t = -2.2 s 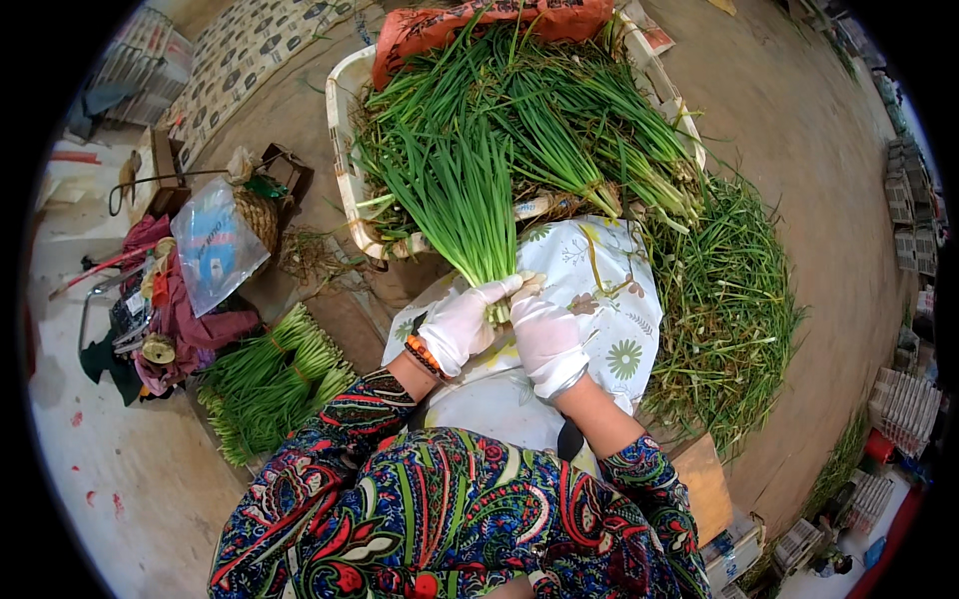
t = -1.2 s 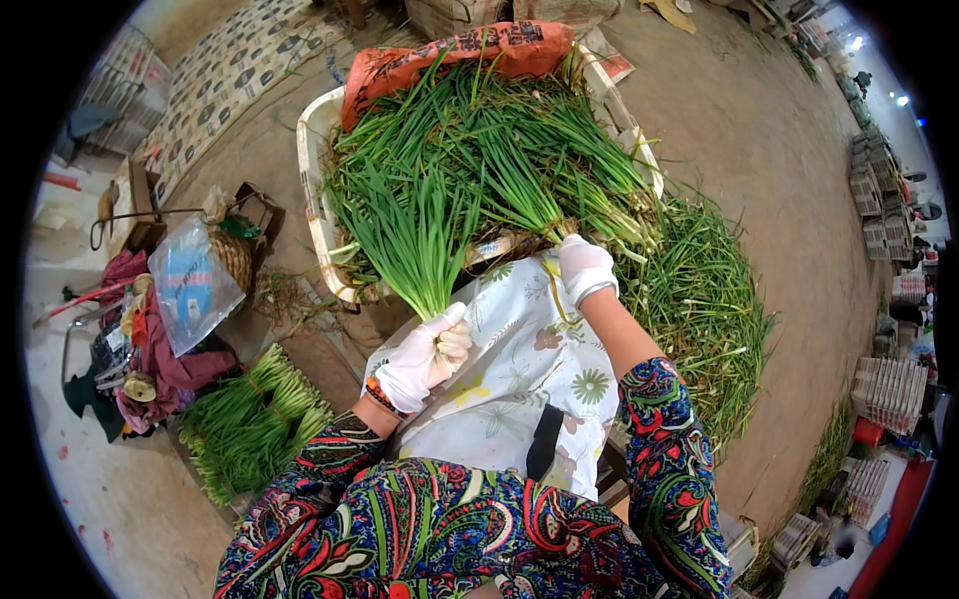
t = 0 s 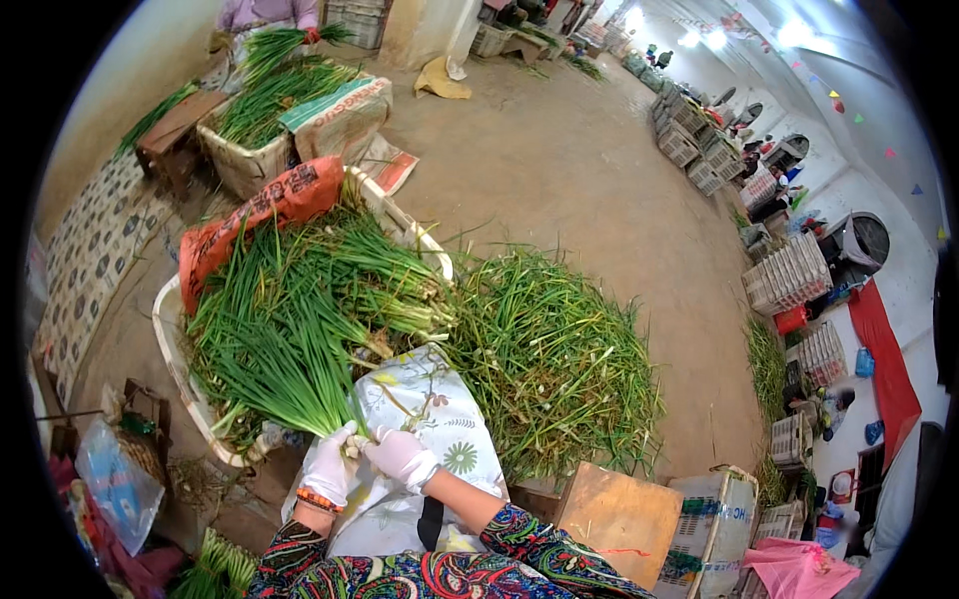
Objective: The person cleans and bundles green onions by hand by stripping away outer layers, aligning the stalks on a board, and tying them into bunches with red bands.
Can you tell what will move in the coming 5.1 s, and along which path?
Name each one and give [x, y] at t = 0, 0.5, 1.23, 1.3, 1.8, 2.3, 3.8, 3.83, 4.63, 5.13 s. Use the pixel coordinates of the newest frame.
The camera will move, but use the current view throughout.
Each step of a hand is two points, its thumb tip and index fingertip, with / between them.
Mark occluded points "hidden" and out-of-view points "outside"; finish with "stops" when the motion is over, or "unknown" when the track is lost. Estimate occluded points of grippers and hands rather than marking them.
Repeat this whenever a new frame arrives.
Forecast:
bunch of cleaned green onions: [304, 392] [302, 380] [291, 379] [289, 377] [273, 379] [296, 378] [302, 401] [302, 399] [295, 398] [294, 416]
single green onion: [352, 404] [351, 392] [341, 406] [341, 405] [317, 407] [353, 399] hidden hidden [341, 419] hidden
left hand: [346, 425]/[352, 424] [340, 413]/[345, 412] [326, 407]/[329, 406] [320, 404]/[323, 402] [305, 404]/[314, 400] [337, 391]/[337, 391] [339, 440]/[348, 438] [338, 440]/[346, 438] [339, 419]/[354, 420] [340, 448]/[355, 442]
right hand: [359, 438]/[374, 448] [367, 421]/[375, 425] [354, 441]/[370, 442] [355, 443]/[369, 445] [564, 362]/[552, 371] [408, 406]/[389, 446] [338, 419]/[350, 434] [338, 419]/[350, 433] [473, 390]/[484, 368] [355, 467]/[361, 462]

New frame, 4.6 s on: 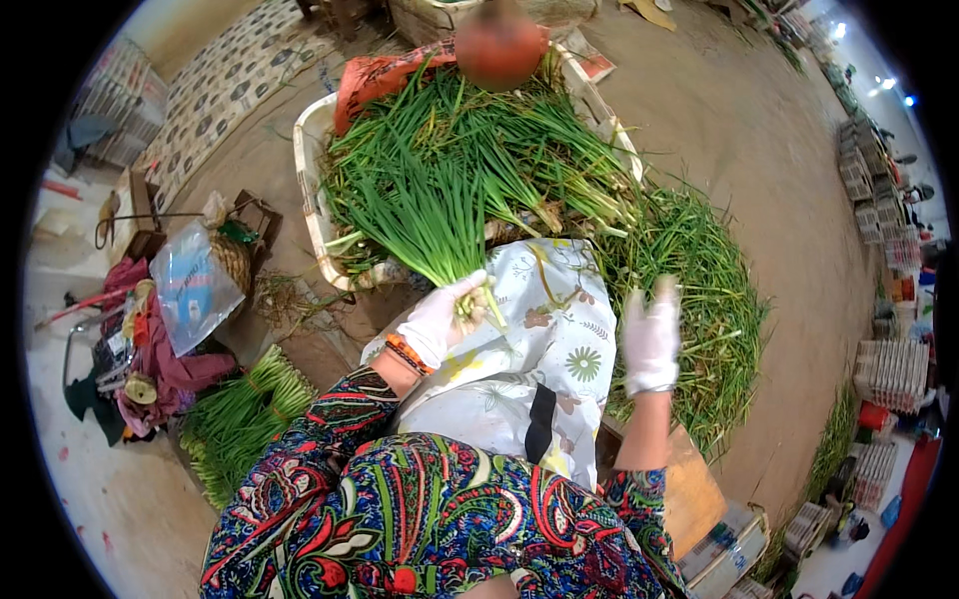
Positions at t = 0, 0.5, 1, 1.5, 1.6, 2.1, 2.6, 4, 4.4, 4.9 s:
bunch of cleaned green onions: [437, 240] [429, 258] [390, 228] [404, 238] [411, 250] [425, 248] [410, 236] [413, 240] [409, 235] [399, 232]
single green onion: hidden hidden [494, 204] [480, 264] [475, 280] [474, 291] [459, 277] hidden hidden hidden
left hand: [478, 276]/[492, 283] [467, 307]/[484, 306] [417, 267]/[435, 249] [447, 285]/[455, 280] [454, 293]/[465, 294] [467, 292]/[478, 292] [450, 270]/[460, 268] [452, 276]/[465, 277] [448, 270]/[461, 268] [443, 259]/[457, 257]
right hand: [630, 299]/[647, 282] [472, 331]/[479, 329] [526, 237]/[533, 239] [504, 313]/[514, 318] [493, 331]/[506, 334] [485, 296]/[483, 309] [554, 290]/[560, 280] [470, 320]/[485, 333] [484, 294]/[483, 307] [502, 314]/[500, 311]

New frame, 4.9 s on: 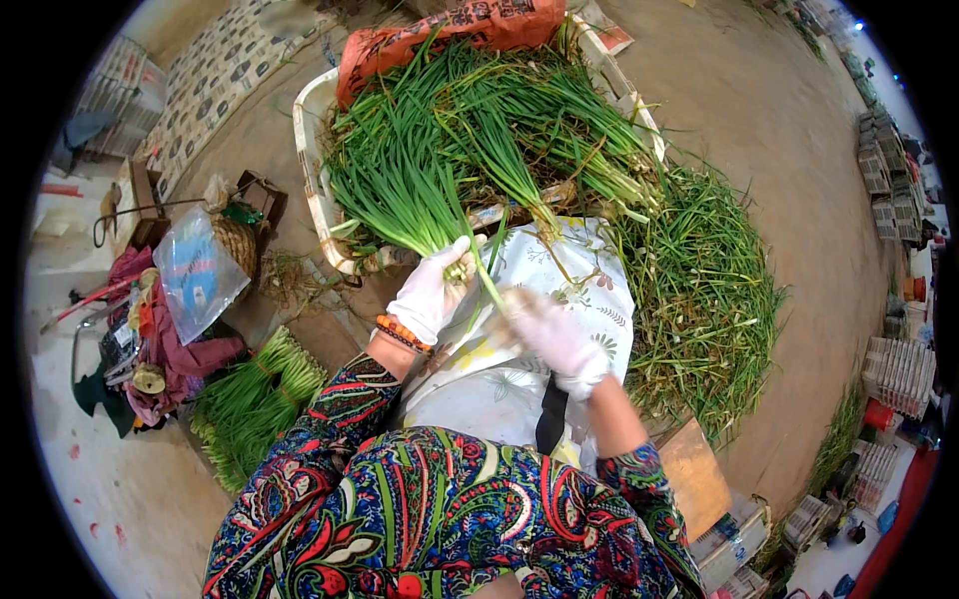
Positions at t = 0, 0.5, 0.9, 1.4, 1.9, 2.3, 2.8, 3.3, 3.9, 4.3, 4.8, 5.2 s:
bunch of cleaned green onions: [412, 210] [403, 227] [413, 206] [403, 140] [519, 153] [688, 270] [632, 311] [571, 327] [563, 342] [606, 366] [597, 345] [591, 342]
left hand: [460, 241]/[474, 238] [446, 302]/[450, 297] [422, 255]/[421, 268] [393, 209]/[391, 221] [493, 300]/[490, 282] [596, 343]/[586, 328] [548, 330]/[534, 335] [451, 361]/[452, 360] [445, 379]/[458, 370] [461, 360]/[470, 352] [491, 281]/[490, 294] [467, 226]/[471, 241]
right hand: [520, 303]/[518, 297] [486, 308]/[477, 286] [501, 303]/[499, 292] [727, 349]/[753, 341] [515, 242]/[481, 210] [698, 302]/[661, 264] [542, 345]/[572, 282] [527, 344]/[532, 295] [515, 353]/[510, 319] [590, 363]/[591, 343] [581, 342]/[580, 323] [578, 342]/[578, 316]

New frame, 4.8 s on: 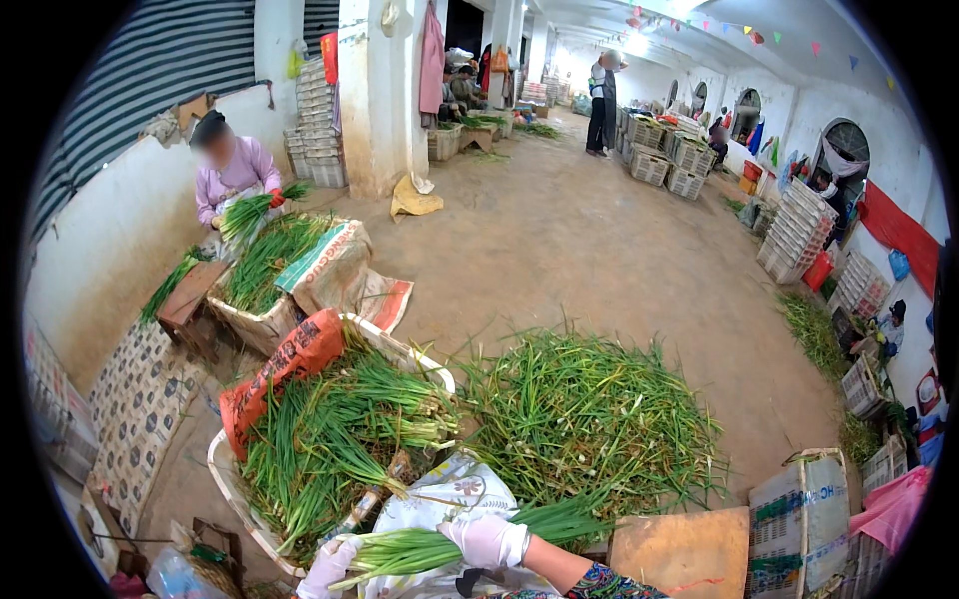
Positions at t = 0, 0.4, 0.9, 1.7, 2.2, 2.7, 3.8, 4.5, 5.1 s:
bunch of cleaned green onions: [472, 539] [460, 541] [464, 536] [463, 537] [438, 533] [415, 530] [399, 558] [406, 508] [404, 540]
left hand: [359, 543]/[368, 550] [333, 519]/[342, 526] [262, 521]/[269, 516] [384, 580]/[373, 547] [391, 585]/[386, 532] [374, 561]/[378, 520] [270, 520]/[281, 509] [331, 517]/[334, 490] [301, 505]/[313, 496]
right hand: [459, 544]/[449, 534] [450, 546]/[440, 532] [465, 544]/[459, 532] [471, 542]/[462, 528] [430, 541]/[425, 524] [415, 538]/[409, 512] [389, 558]/[374, 536] [412, 516]/[398, 481] [400, 538]/[384, 512]

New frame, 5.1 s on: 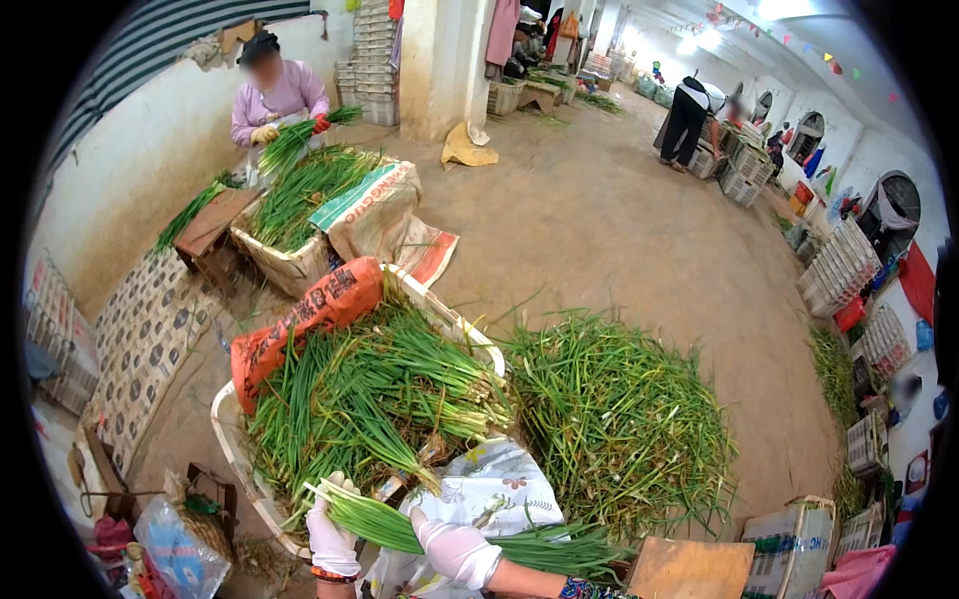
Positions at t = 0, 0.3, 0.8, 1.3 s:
bunch of cleaned green onions: [435, 539] [483, 542] outside outside
left hand: [320, 487]/[334, 478] [330, 466]/[340, 452] [453, 461]/[466, 451] [509, 485]/[518, 475]
right hand: [432, 539]/[418, 508] [493, 547]/[487, 521] outside outside

